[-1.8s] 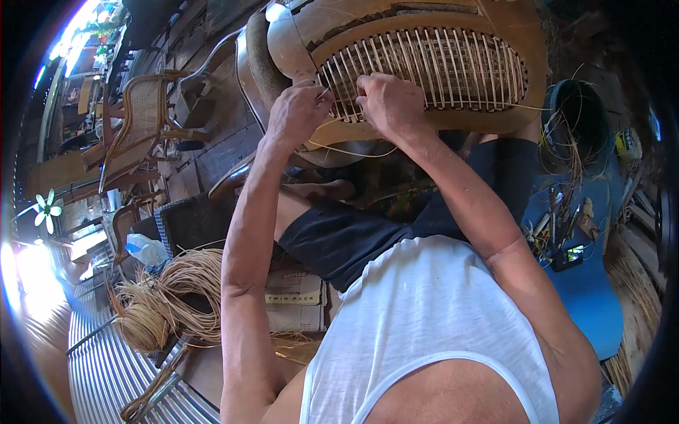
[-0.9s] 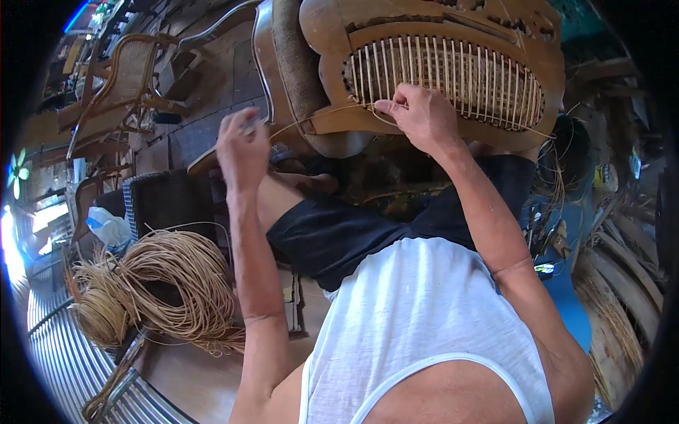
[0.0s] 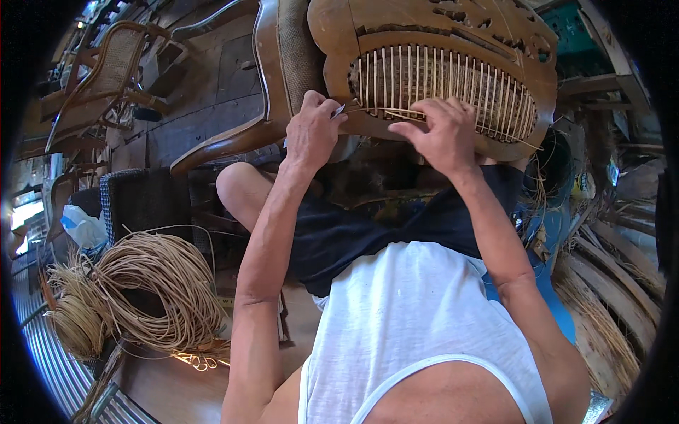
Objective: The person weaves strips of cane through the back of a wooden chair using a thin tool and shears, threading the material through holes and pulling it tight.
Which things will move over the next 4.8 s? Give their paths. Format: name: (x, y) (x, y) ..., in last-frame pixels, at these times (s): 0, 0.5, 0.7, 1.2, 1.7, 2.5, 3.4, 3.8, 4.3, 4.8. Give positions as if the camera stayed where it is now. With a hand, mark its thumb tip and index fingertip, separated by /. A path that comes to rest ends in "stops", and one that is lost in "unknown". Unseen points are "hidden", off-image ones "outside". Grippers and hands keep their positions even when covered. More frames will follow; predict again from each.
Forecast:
thin cane strip: (382, 109) (364, 106) (363, 106) (331, 109) (364, 108) (371, 109) (336, 126) (337, 136) (327, 120) (390, 109)
thin metal weaving tool: (337, 111) (331, 104) (331, 104) (203, 130) (319, 109) (319, 101) (255, 112) (233, 118) hidden hidden
left hand: (343, 115)/(333, 109) (335, 111)/(324, 106) (333, 111)/(320, 109) (213, 136)/(203, 139) (330, 113)/(323, 105) (341, 109)/(330, 115) (215, 115)/(206, 115) (234, 116)/(233, 126) (223, 116)/(218, 117) (546, 396)/(561, 383)
right hand: (392, 128)/(416, 114) (369, 109)/(389, 108) (381, 108)/(391, 113) (389, 115)/(388, 112) (414, 136)/(417, 117) (390, 144)/(396, 114) (535, 100)/(551, 87) (544, 104)/(552, 89) (564, 115)/(564, 102) (515, 205)/(515, 203)

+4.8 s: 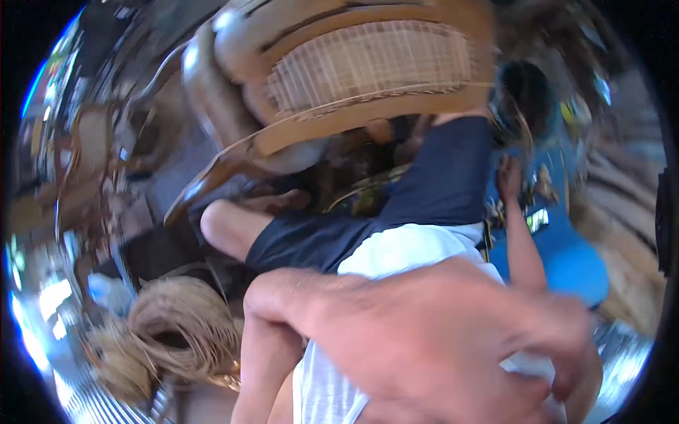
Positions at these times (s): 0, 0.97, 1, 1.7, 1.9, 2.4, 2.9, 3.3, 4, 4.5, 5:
thin cane strip: (329, 105) (329, 105) (329, 105) (293, 118) (297, 118) (263, 133) (261, 136) (249, 144) (363, 101) (419, 93) (460, 91)
yellow and green handled shears: hidden hidden hidden (532, 232) (500, 197) (313, 156) (360, 202) (309, 160) (420, 169) (496, 164) (505, 150)
thin metal weaving tool: hidden hidden hidden (243, 145) (256, 138) (174, 187) (156, 203) (147, 225) hidden hidden (516, 86)
left hand: (515, 393)/(540, 374) (354, 237)/(343, 238) (359, 232)/(348, 234) (255, 136)/(244, 129) (266, 138)/(256, 130) (192, 173)/(188, 172) (173, 188)/(171, 191) (165, 205)/(162, 208) (220, 149)/(203, 150) (484, 83)/(476, 72) (493, 106)/(495, 96)
right hand: (499, 153)/(499, 151) (468, 224)/(483, 208) (471, 227)/(484, 211) (536, 229)/(525, 230) (517, 211)/(484, 199) (326, 159)/(321, 159) (377, 213)/(357, 207) (316, 168)/(310, 165) (438, 181)/(408, 168) (490, 183)/(476, 166) (492, 166)/(479, 154)

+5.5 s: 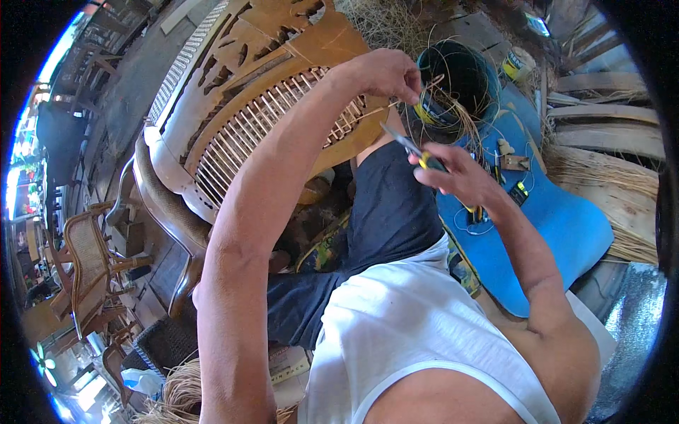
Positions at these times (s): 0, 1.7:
thin cane strip: (377, 110) (273, 175)
yellow and green handled shears: (421, 155) (430, 241)
left hand: (417, 102)/(412, 92) (248, 217)/(250, 213)
right hand: (420, 178)/(415, 163) outside

